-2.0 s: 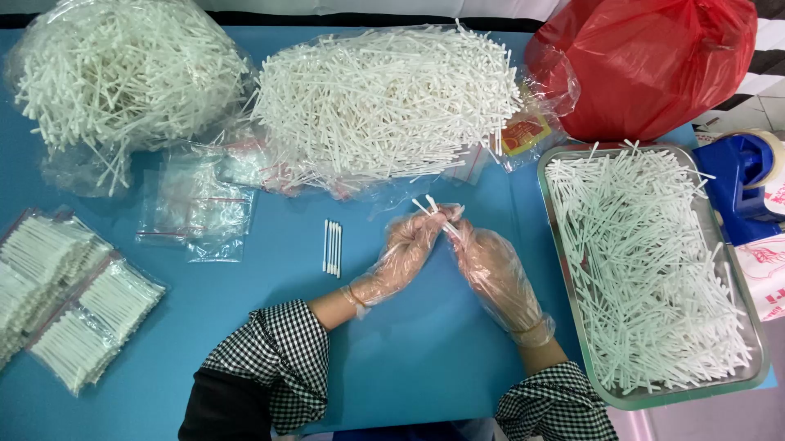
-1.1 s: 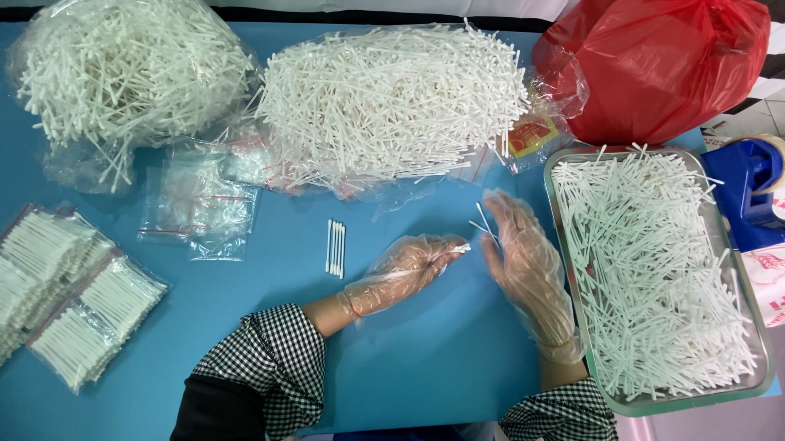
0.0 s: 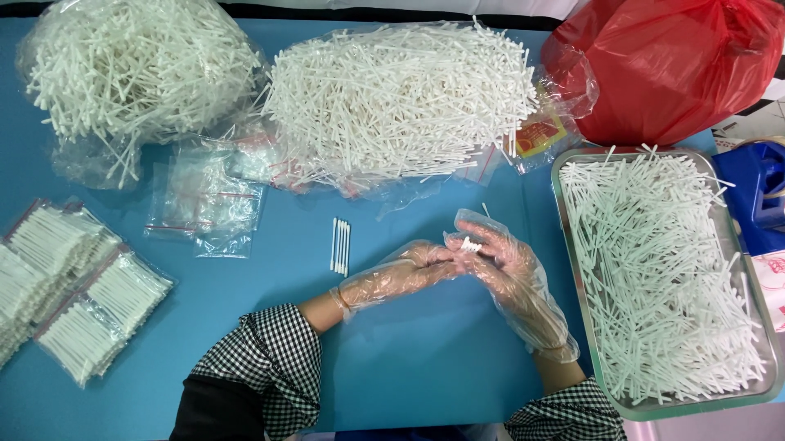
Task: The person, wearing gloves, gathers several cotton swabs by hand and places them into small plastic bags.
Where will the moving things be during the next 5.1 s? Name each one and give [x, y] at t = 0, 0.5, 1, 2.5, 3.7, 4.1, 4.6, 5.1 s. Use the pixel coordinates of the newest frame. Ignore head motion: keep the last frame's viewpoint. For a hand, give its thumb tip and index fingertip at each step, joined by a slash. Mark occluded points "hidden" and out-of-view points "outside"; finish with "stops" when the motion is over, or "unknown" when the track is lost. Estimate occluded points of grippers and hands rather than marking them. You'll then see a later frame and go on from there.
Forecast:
small bunch of cotton swabs: [469, 249] [459, 250] [452, 260] [445, 251] [356, 259] [342, 253] hidden hidden
left hand: [473, 269]/[472, 278] [453, 262]/[447, 267] [454, 273]/[462, 274] [442, 257]/[454, 259] [337, 263]/[323, 224] [330, 274]/[312, 226] [332, 276]/[315, 230] [381, 300]/[373, 243]
right hand: [461, 255]/[457, 221] [444, 255]/[435, 236] [453, 252]/[454, 238] [454, 255]/[462, 225] [351, 236]/[343, 225] [371, 239]/[350, 209] [349, 257]/[325, 214] [391, 281]/[371, 247]

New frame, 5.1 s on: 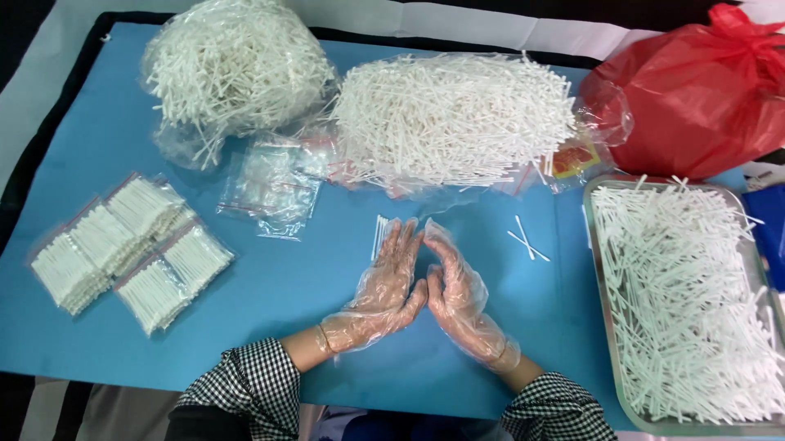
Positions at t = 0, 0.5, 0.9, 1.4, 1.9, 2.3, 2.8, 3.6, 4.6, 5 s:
handful of cotton swabs: hidden hidden hidden hidden hidden [697, 293] [697, 287] [680, 269] [533, 238] [535, 237]
left hand: [425, 284]/[423, 232] [642, 344]/[673, 286] [681, 326]/[728, 275] [681, 332]/[686, 268] [673, 305]/[681, 264] [696, 323]/[705, 256] [662, 307]/[669, 261] [676, 278]/[685, 248] [521, 257]/[519, 207] [510, 249]/[516, 202]
right hand: [437, 266]/[424, 232] [677, 316]/[731, 285] [674, 337]/[759, 300] [725, 323]/[773, 290] [680, 346]/[717, 303] [705, 300]/[732, 276] [741, 288]/[747, 277] [677, 291]/[686, 251] [525, 258]/[549, 201] [536, 255]/[547, 221]

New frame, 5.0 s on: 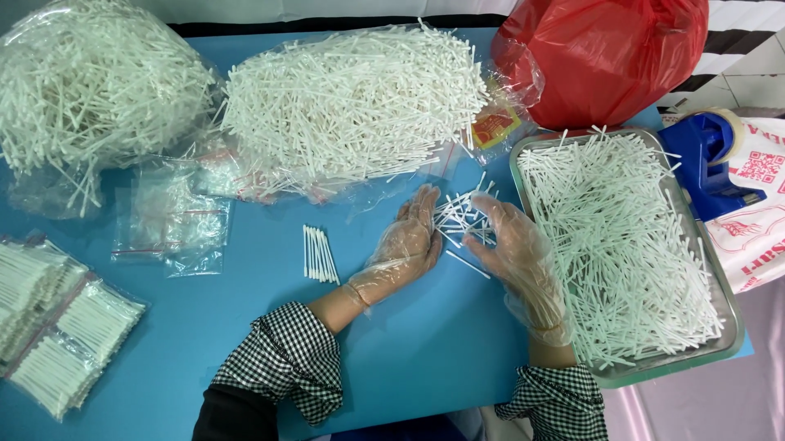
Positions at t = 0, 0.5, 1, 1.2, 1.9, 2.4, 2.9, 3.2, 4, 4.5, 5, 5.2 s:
handful of cotton swabs: [461, 219] [458, 210] [451, 218] [444, 217] [418, 205] [422, 254] [413, 251] [414, 251] [402, 254] [414, 262] stops
left hand: [439, 237]/[435, 187] [440, 241]/[437, 196] [433, 230]/[439, 204] [429, 223]/[434, 212] [406, 213]/[402, 201] [425, 259]/[431, 253] [395, 246]/[411, 249] [405, 243]/[423, 252] [407, 274]/[407, 260] [421, 269]/[434, 267] stops
right hand: [467, 237]/[471, 200] [456, 231]/[463, 212] [443, 242]/[454, 196] [449, 229]/[445, 200] [445, 238]/[451, 196] [433, 247]/[415, 225] [405, 267]/[407, 239] [410, 254]/[395, 236] [405, 261]/[389, 235] [418, 251]/[410, 230] [411, 252]/[407, 228] [418, 246]/[407, 226]

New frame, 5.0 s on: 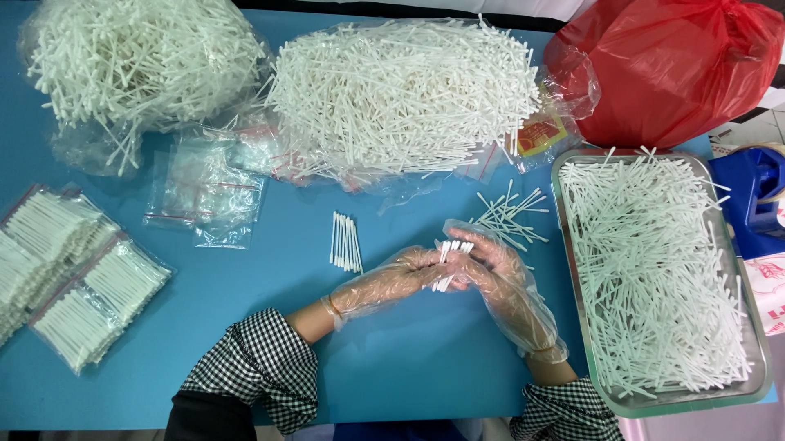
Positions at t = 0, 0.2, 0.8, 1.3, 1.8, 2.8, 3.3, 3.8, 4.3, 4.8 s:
handful of cotton swabs: [450, 263] [450, 263] [447, 259] [446, 264] [447, 261] [444, 262] [432, 239] [423, 235] [430, 267] [438, 283]
left hand: [462, 272]/[473, 273] [464, 268]/[472, 278] [459, 260]/[466, 271] [462, 272]/[464, 288] [458, 266]/[465, 274] [423, 258]/[435, 255] [436, 240]/[450, 240] [446, 229]/[460, 241] [454, 258]/[466, 270] [450, 285]/[459, 295]
right hand: [450, 254]/[446, 229] [459, 249]/[447, 227] [490, 225]/[494, 202] [454, 256]/[454, 242] [483, 241]/[482, 231] [441, 267]/[437, 254] [481, 253]/[484, 244] [422, 283]/[420, 261] [437, 275]/[427, 253] [439, 281]/[430, 266]

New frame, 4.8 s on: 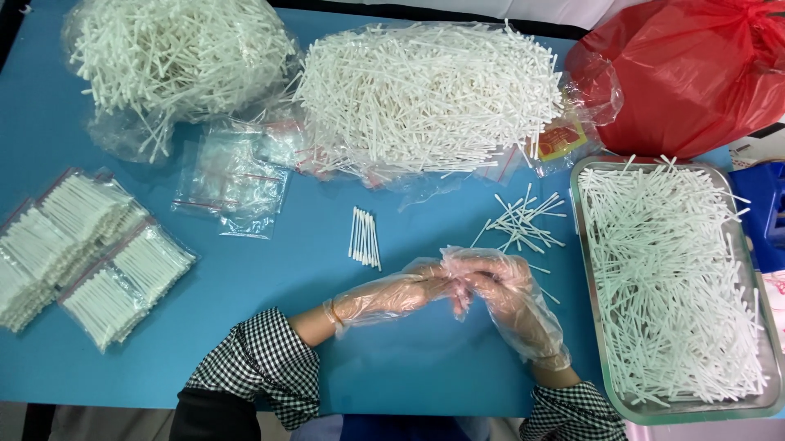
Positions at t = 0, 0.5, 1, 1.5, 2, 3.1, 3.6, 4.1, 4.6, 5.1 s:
handful of cotton swabs: [456, 276] [384, 250] [372, 243] hidden hidden hidden hidden hidden hidden hidden
small bunch of cotton swabs: [524, 220] [524, 220] [524, 220] [524, 220] [524, 220] [516, 219] [533, 206] [502, 220] [492, 222] [485, 240]
left hand: [469, 278]/[477, 288] [365, 242]/[353, 210] [379, 287]/[350, 214] [367, 275]/[347, 215] [439, 294]/[442, 248] [470, 248]/[460, 251] [450, 225]/[448, 218] [473, 239]/[489, 224] [500, 234]/[511, 237] [488, 233]/[500, 239]
right hand: [459, 273]/[450, 258] [381, 224]/[374, 213] [395, 250]/[377, 210] [370, 246]/[353, 203] [470, 249]/[452, 230] [516, 216]/[521, 212] [529, 211]/[522, 201] [524, 221]/[506, 213] [492, 228]/[483, 214] [484, 241]/[489, 214]

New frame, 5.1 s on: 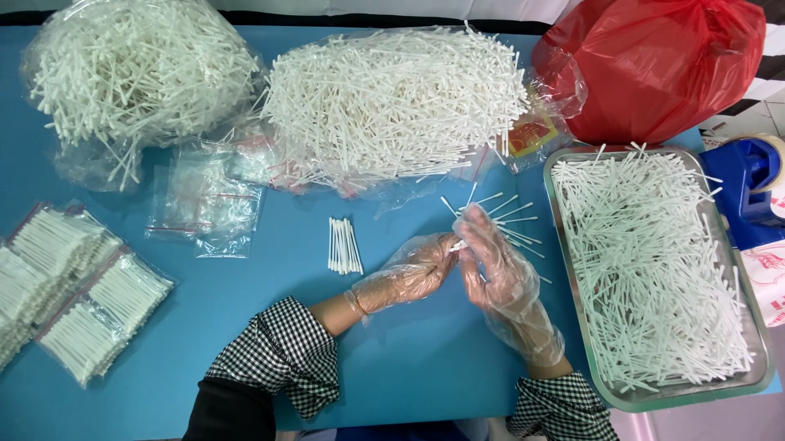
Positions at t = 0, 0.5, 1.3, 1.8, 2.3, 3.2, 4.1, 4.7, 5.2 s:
small bunch of cotton swabs: [460, 245] [454, 243] [444, 253] [446, 261] [457, 264] [455, 258] [449, 256] [439, 246] [451, 255]
left hand: [462, 238]/[476, 243] [397, 274]/[410, 279] [445, 259]/[459, 270] [456, 264]/[471, 278] [424, 284]/[440, 269] [463, 277]/[469, 291] [456, 263]/[469, 269] [441, 262]/[459, 252] [460, 265]/[471, 267]
right hand: [457, 247]/[458, 221] [458, 244]/[462, 220] [447, 256]/[442, 233] [445, 262]/[435, 251] [445, 263]/[435, 247] [456, 260]/[456, 224] [471, 241]/[470, 220] [484, 267]/[481, 247] [454, 272]/[453, 238]

